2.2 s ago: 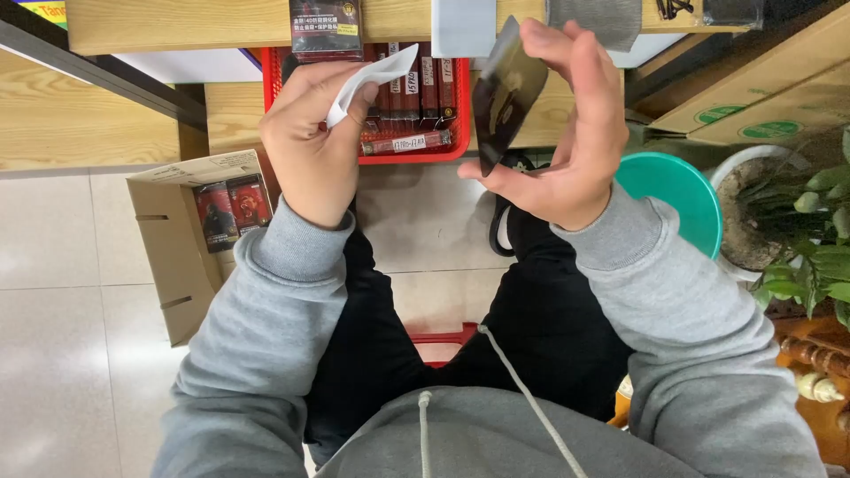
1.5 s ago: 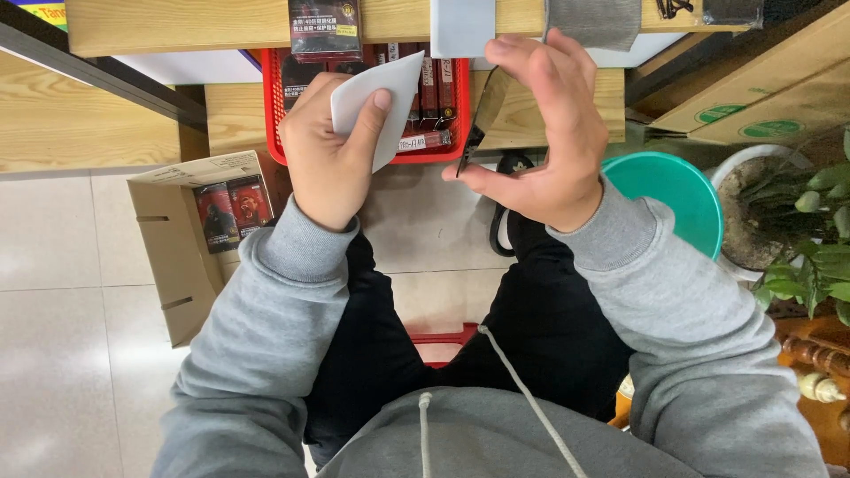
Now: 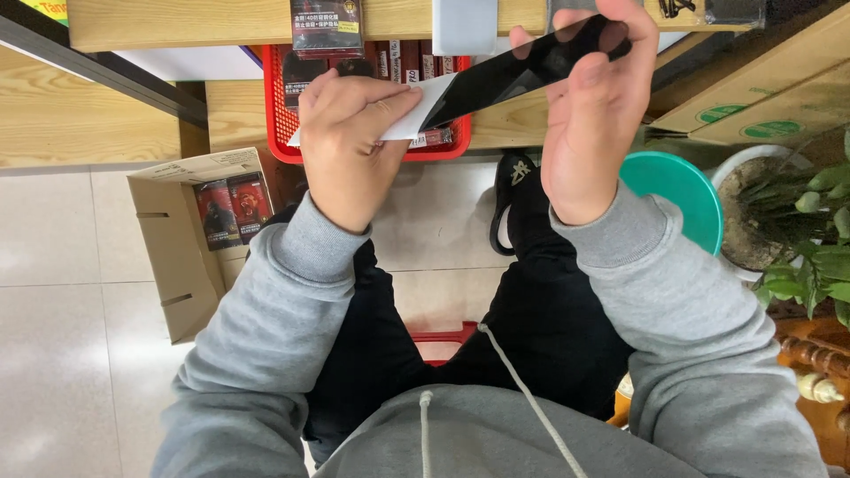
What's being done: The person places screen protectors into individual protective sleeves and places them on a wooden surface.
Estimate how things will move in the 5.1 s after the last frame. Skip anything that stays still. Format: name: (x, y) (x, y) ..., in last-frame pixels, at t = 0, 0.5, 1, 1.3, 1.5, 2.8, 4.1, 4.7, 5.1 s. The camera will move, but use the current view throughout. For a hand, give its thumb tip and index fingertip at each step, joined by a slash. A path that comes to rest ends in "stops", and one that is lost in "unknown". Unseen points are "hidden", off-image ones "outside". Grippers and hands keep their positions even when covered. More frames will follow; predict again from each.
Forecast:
white protective sleeve: (392, 113) (426, 145) (425, 168) (398, 139) (382, 141) (451, 180) (434, 79) (448, 59) (359, 15)
left hand: (407, 110)/(416, 93) (439, 125)/(430, 142) (443, 133)/(445, 133) (376, 83)/(388, 95) (302, 55)/(304, 124) (466, 159)/(464, 133) (424, 107)/(422, 132) (421, 99)/(423, 115) outside/(342, 15)
right hand: (597, 64)/(602, 8) (434, 152)/(433, 89) (445, 141)/(444, 100) (417, 209)/(414, 192) (403, 231)/(422, 255) (502, 68)/(484, 114) (433, 122)/(428, 145) (460, 91)/(439, 102) (465, 63)/(455, 88)

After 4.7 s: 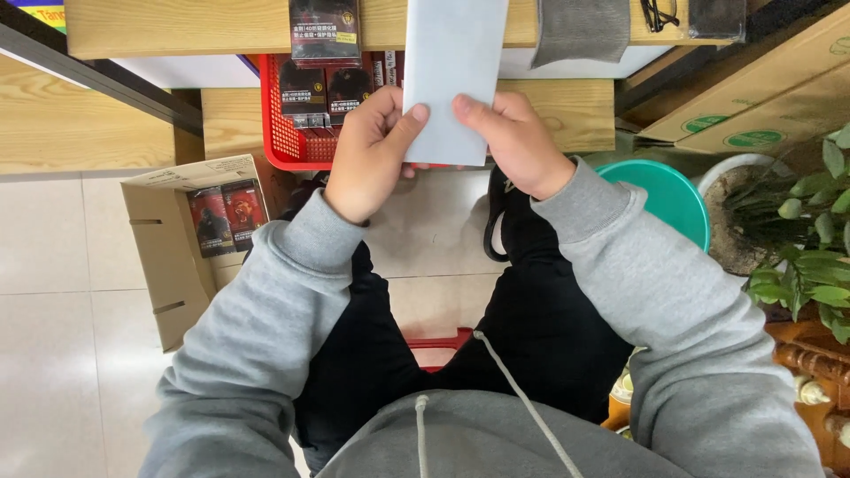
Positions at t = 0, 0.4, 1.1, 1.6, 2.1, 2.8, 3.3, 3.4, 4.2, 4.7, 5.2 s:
white protective sleeve: (453, 66) (358, 25) (334, 23) (327, 19) (304, 29) stops
white protective sleeve: (459, 32) (459, 32) (459, 32) (459, 32) (459, 32) (464, 26) (405, 72) (409, 76) (449, 115) (416, 108) (474, 188)
black screen protector with eagle logo: hidden hidden hidden hidden hidden hidden hidden hidden (465, 17) (395, 7) (507, 89)
left hand: (421, 106)/(422, 121) (333, 4)/(343, 25) (321, 12)/(307, 6) (339, 19)/(311, 2) (457, 102)/(450, 52) (456, 82)/(442, 31) outside (361, 9)/(458, 4) (414, 94)/(488, 95) (364, 68)/(473, 83) (448, 139)/(537, 166)
right hand: (459, 99)/(437, 109) (462, 72)/(452, 96) (467, 67)/(474, 97) (457, 40)/(495, 26) (473, 38)/(497, 25) (477, 29)/(482, 43) (428, 136)/(431, 151) (429, 149)/(439, 169) (432, 185)/(432, 187) (431, 194)/(430, 202) (558, 107)/(462, 45)

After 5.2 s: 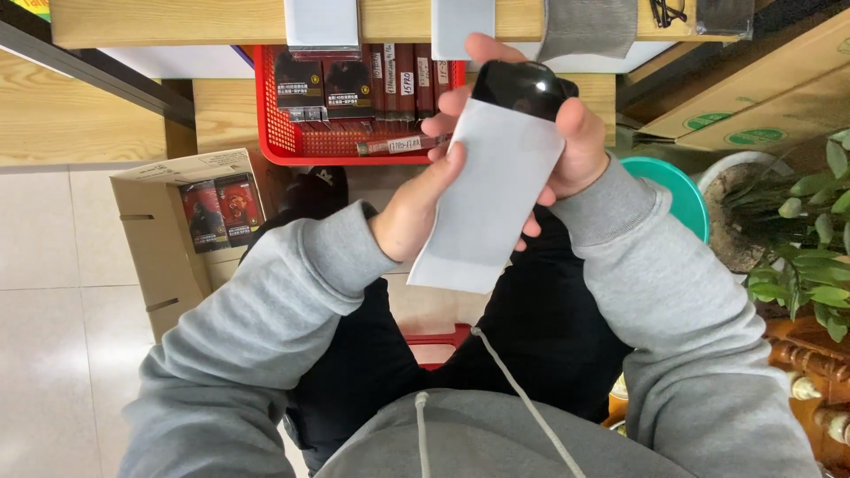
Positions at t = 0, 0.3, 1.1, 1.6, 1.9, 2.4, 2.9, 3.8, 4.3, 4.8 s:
white protective sleeve: (486, 197) (496, 212) (500, 229) (446, 278) (416, 235) (391, 176) (354, 168) (392, 159) (344, 147) (358, 163)
black screen protector with eagle logo: (518, 90) (538, 94) (610, 69) (485, 169) (470, 179) (439, 150) (390, 120) (436, 154) (385, 117) (398, 134)
left hand: (457, 143)/(545, 169) (478, 165)/(556, 181) (493, 172)/(563, 186) (441, 123)/(540, 156) (424, 118)/(525, 136) (387, 91)/(460, 83) (322, 62)/(422, 54) (401, 102)/(462, 95) (317, 63)/(423, 62) (340, 79)/(422, 65)
right hand: (573, 111)/(471, 43) (621, 57)/(518, 22) (715, 11)/outside (569, 51)/(478, 69) (534, 74)/(454, 58) (486, 144)/(449, 61) (428, 266)/(369, 199) (472, 171)/(444, 76) (412, 285)/(355, 227) (427, 256)/(369, 198)

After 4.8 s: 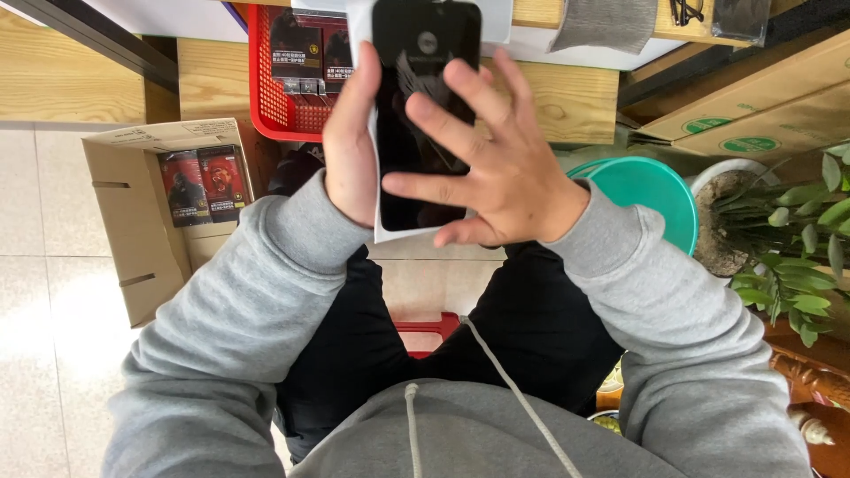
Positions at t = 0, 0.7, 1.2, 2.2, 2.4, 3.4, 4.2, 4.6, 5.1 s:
white protective sleeve: (376, 146) (417, 150) (370, 144) (436, 109) (443, 91) (400, 150) (326, 124) (312, 117) (356, 136)
black screen protector with eagle logo: (424, 117) (464, 155) (419, 110) (463, 168) (465, 168) (455, 130) (371, 83) (351, 76) (395, 96)
left hand: (366, 50)/(457, 42) (429, 86)/(507, 112) (352, 35)/(468, 65) (443, 94)/(471, 66) (446, 96)/(501, 90) (398, 62)/(467, 46) (274, 14)/outside (251, 12)/outside (309, 18)/(425, 18)
right hand: (442, 250)/(383, 184) (519, 155)/(491, 44) (445, 271)/(389, 203) (495, 177)/(459, 78) (501, 161)/(473, 61) (508, 129)/(517, 4) (489, 213)/(436, 110) (508, 247)/(441, 158) (460, 287)/(397, 217)

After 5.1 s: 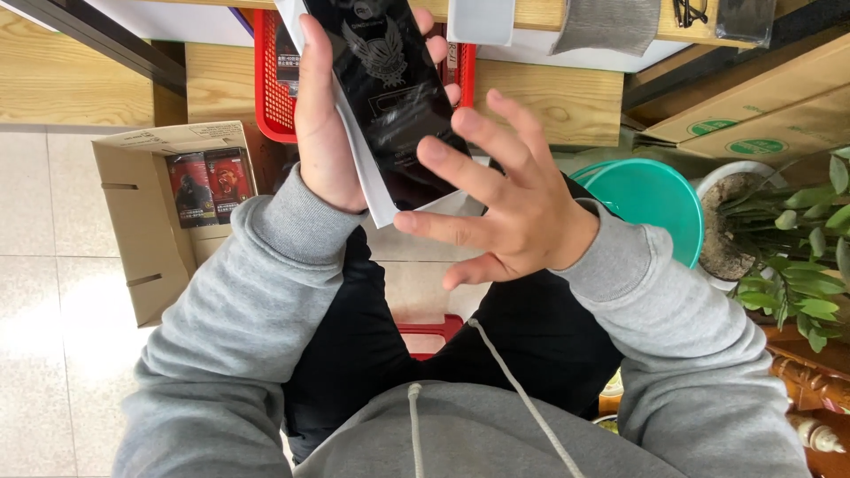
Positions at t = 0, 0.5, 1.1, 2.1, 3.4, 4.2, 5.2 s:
white protective sleeve: (353, 139) (385, 203) (388, 202) (430, 149) (421, 129) (422, 123) (425, 123)
black screen protector with eagle logo: (392, 100) (366, 90) (369, 90) (459, 155) (538, 103) (552, 106) (552, 103)
left hand: (306, 24)/(421, 23) (268, 19)/(408, 19) (270, 21)/(405, 19) (451, 108)/(464, 36) (430, 91)/(430, 12) (409, 73)/(432, 19) (410, 70)/(436, 25)
right hand: (456, 289)/(394, 219) (482, 267)/(429, 184) (478, 268)/(436, 180) (497, 196)/(448, 115) (622, 32)/(487, 52) (639, 60)/(491, 65) (642, 31)/(499, 56)

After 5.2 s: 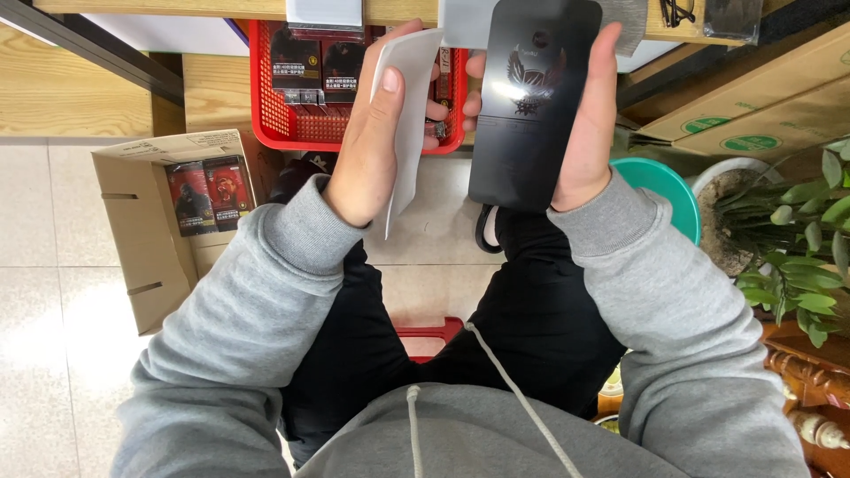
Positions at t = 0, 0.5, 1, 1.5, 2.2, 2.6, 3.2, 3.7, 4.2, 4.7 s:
white protective sleeve: (410, 126) (410, 126) (410, 130) (409, 134) (366, 121) (352, 122) (350, 124) (356, 127) (392, 136) (441, 97)
black screen protector with eagle logo: (534, 104) (533, 113) (476, 104) (470, 98) (460, 71) (453, 68) (451, 70) (450, 72) (464, 74) (634, 56)
left hand: (391, 75)/(420, 31) (389, 78)/(420, 29) (418, 86)/(429, 34) (423, 84)/(450, 64) (361, 59)/(381, 38) (340, 56)/(350, 32) (334, 58)/(337, 25) (338, 56)/(349, 29) (372, 75)/(413, 49) (426, 106)/(442, 72)
right hand: (617, 32)/(481, 59) (617, 51)/(489, 37) (434, 160)/(485, 36) (418, 148)/(474, 44) (451, 109)/(511, 13) (461, 121)/(551, 14) (461, 122)/(556, 24) (462, 115)/(532, 32) (449, 109)/(504, 27) (649, 90)/(640, 5)

